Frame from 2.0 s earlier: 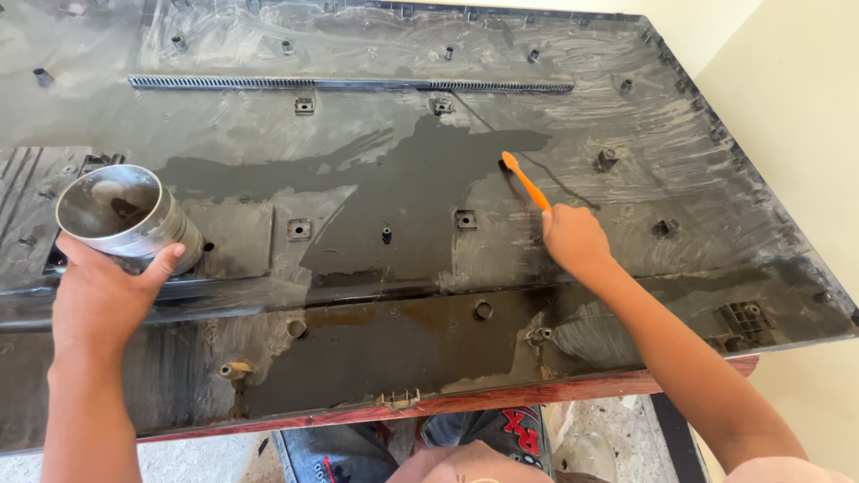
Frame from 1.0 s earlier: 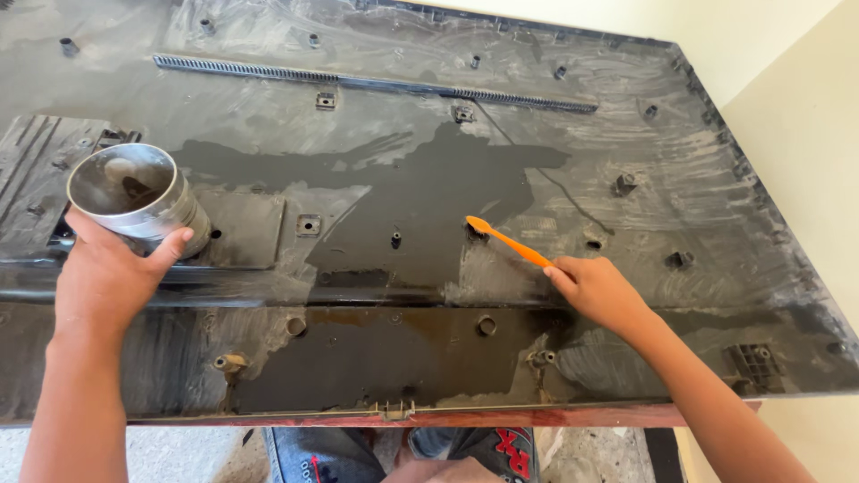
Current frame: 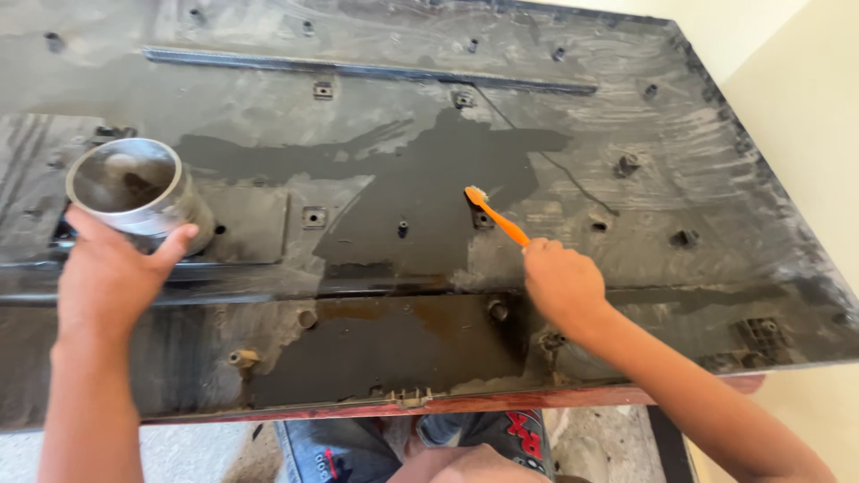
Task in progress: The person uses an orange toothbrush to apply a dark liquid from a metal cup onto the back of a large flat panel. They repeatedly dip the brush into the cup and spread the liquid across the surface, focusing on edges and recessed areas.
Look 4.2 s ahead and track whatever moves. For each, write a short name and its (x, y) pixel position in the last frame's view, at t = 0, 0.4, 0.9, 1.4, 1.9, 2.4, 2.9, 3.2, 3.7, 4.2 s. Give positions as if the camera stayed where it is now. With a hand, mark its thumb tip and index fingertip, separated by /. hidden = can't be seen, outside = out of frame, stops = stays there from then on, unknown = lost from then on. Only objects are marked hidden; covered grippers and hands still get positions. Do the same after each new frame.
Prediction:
orange toothbrush: (501, 221) (514, 242) (438, 245) (512, 215) (457, 238) (471, 245) (507, 276) (492, 313) (476, 310) (514, 298)
right hand: (530, 254)/(544, 260) (544, 277)/(557, 282) (478, 264)/(491, 267) (539, 245)/(555, 255) (500, 261)/(515, 266) (508, 271)/(527, 275) (541, 316)/(562, 321) (537, 338)/(556, 342) (529, 328)/(553, 328) (561, 309)/(575, 305)

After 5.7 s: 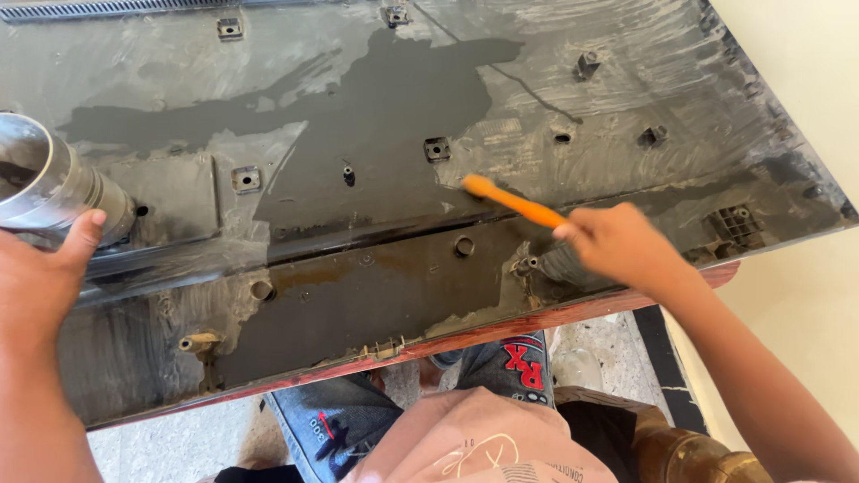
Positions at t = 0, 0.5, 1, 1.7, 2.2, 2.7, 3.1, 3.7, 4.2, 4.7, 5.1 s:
orange toothbrush: (518, 204) (501, 186) (479, 198) (548, 192) (561, 208) (567, 221) (521, 185) (550, 162) (502, 176) (512, 162) (474, 157)
metal cup: (54, 181) (46, 183) (44, 181) (36, 181) (47, 178) (47, 181) (46, 184) (47, 180) (41, 185) (40, 182) (40, 165)
left hand: (98, 229)/(26, 230) (94, 226)/(28, 229) (97, 225)/(8, 228) stops
right hand: (557, 231)/(570, 234) (528, 218)/(547, 229) (515, 231)/(538, 241) (571, 223)/(597, 234) (600, 237)/(618, 244) (613, 234)/(621, 229) (561, 217)/(571, 219) (580, 191)/(595, 202) (535, 198)/(553, 208) (540, 191)/(555, 198) (510, 195)/(527, 203)

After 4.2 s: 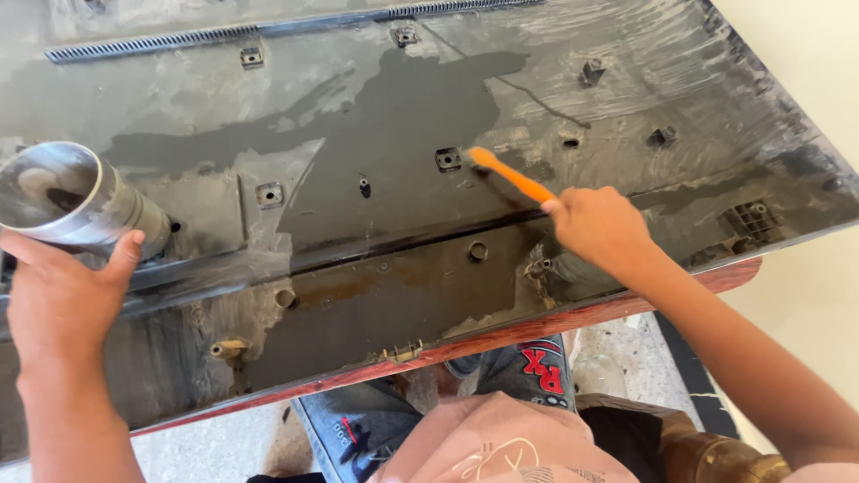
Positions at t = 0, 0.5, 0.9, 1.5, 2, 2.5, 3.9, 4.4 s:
orange toothbrush: (515, 178) (526, 165) (487, 161) (520, 170) (574, 134) (611, 185) (375, 171) (168, 219)
metal cup: (85, 203) (84, 200) (84, 184) (90, 189) (90, 197) (107, 199) (96, 190) (146, 210)
left hand: (144, 240)/(18, 243) (146, 238)/(20, 236) (135, 239)/(20, 240) (142, 239)/(31, 240) (145, 244)/(36, 244) (136, 255)/(76, 263) (171, 224)/(49, 204) (186, 252)/(86, 196)
right hand: (549, 199)/(568, 208) (554, 192)/(570, 198) (525, 197)/(542, 205) (563, 183)/(579, 194) (590, 168)/(606, 179) (640, 215)/(660, 223) (456, 208)/(440, 177) (223, 233)/(228, 230)

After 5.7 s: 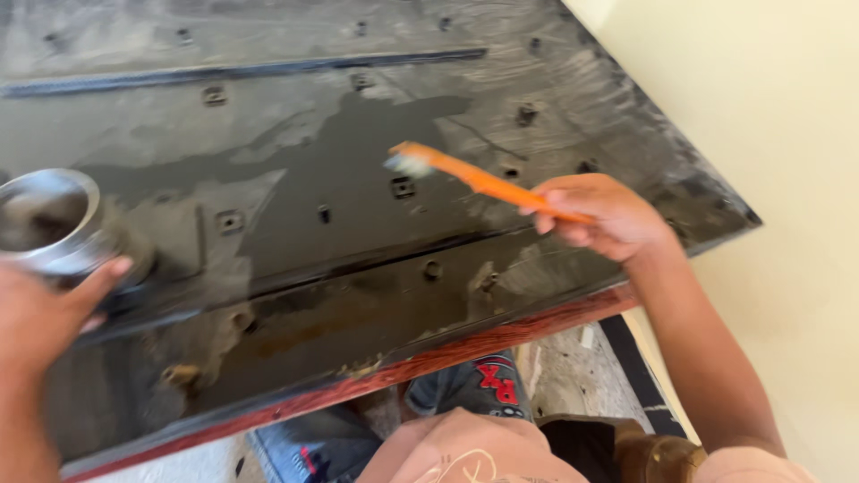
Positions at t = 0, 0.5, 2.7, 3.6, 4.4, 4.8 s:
orange toothbrush: (486, 182) (550, 212) (562, 207) (565, 210) (549, 241) (551, 253)
metal cup: (67, 229) (121, 274) hidden (106, 290) (94, 284) (91, 279)
left hand: (118, 264)/(78, 278) (145, 311)/(123, 315) unknown
right hand: (551, 193)/(532, 206) (602, 231)/(603, 234) (598, 233)/(606, 235) (604, 236)/(609, 238) (602, 251)/(618, 270) (607, 263)/(628, 275)

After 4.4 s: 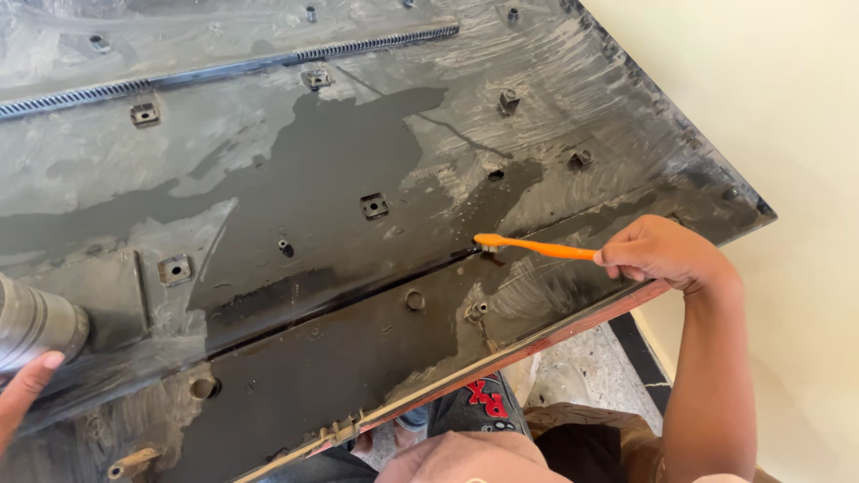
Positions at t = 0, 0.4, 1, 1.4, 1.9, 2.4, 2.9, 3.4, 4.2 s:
orange toothbrush: (542, 247) (544, 259) (601, 200) (567, 236) (602, 200) (375, 160) (275, 130) (264, 198) (250, 152)
metal cup: (34, 326) (28, 321) (2, 311) outside outside outside outside outside outside
left hand: (70, 345)/(72, 353) (69, 348)/(76, 357) (73, 353)/(26, 384) (70, 350)/outside (76, 338)/outside (67, 341)/outside (87, 338)/outside (75, 329)/outside (66, 329)/outside
right hand: (599, 258)/(617, 278) (605, 270)/(627, 282) (640, 229)/(650, 243) (618, 241)/(635, 249) (641, 229)/(654, 235) (415, 164)/(416, 163) (299, 144)/(304, 144) (319, 169)/(319, 183) (313, 165)/(313, 168)

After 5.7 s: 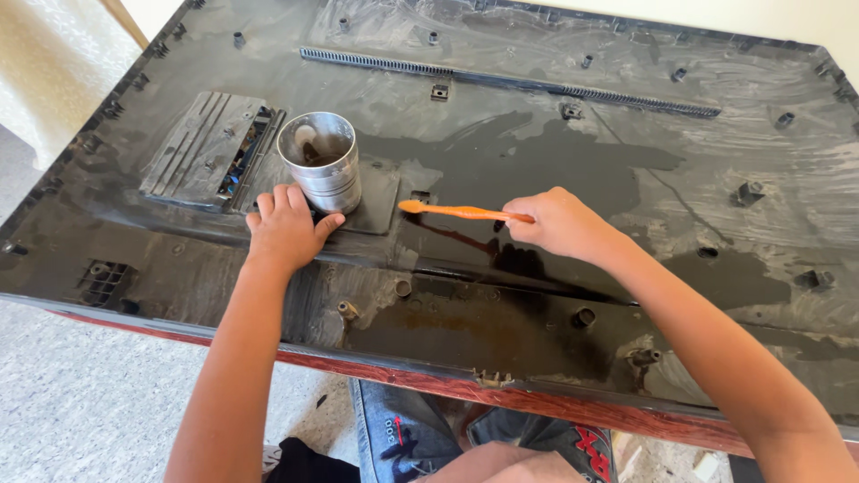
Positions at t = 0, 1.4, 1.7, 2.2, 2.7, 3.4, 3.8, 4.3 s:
orange toothbrush: (464, 212) (394, 251) (455, 253) (454, 258) (475, 255) (460, 228) (451, 271) (451, 273)
left hand: (344, 217)/(294, 187) (232, 327)/(251, 334) (229, 320)/(246, 332) (221, 318)/(241, 332) (229, 312)/(245, 337) (224, 316)/(241, 345) (223, 315)/(240, 343) (229, 308)/(244, 332)
right hand: (513, 233)/(505, 230) (448, 273)/(455, 268) (499, 274)/(503, 274) (501, 282)/(506, 282) (512, 272)/(513, 273) (502, 257)/(509, 261) (504, 275)/(504, 275) (504, 275)/(507, 274)

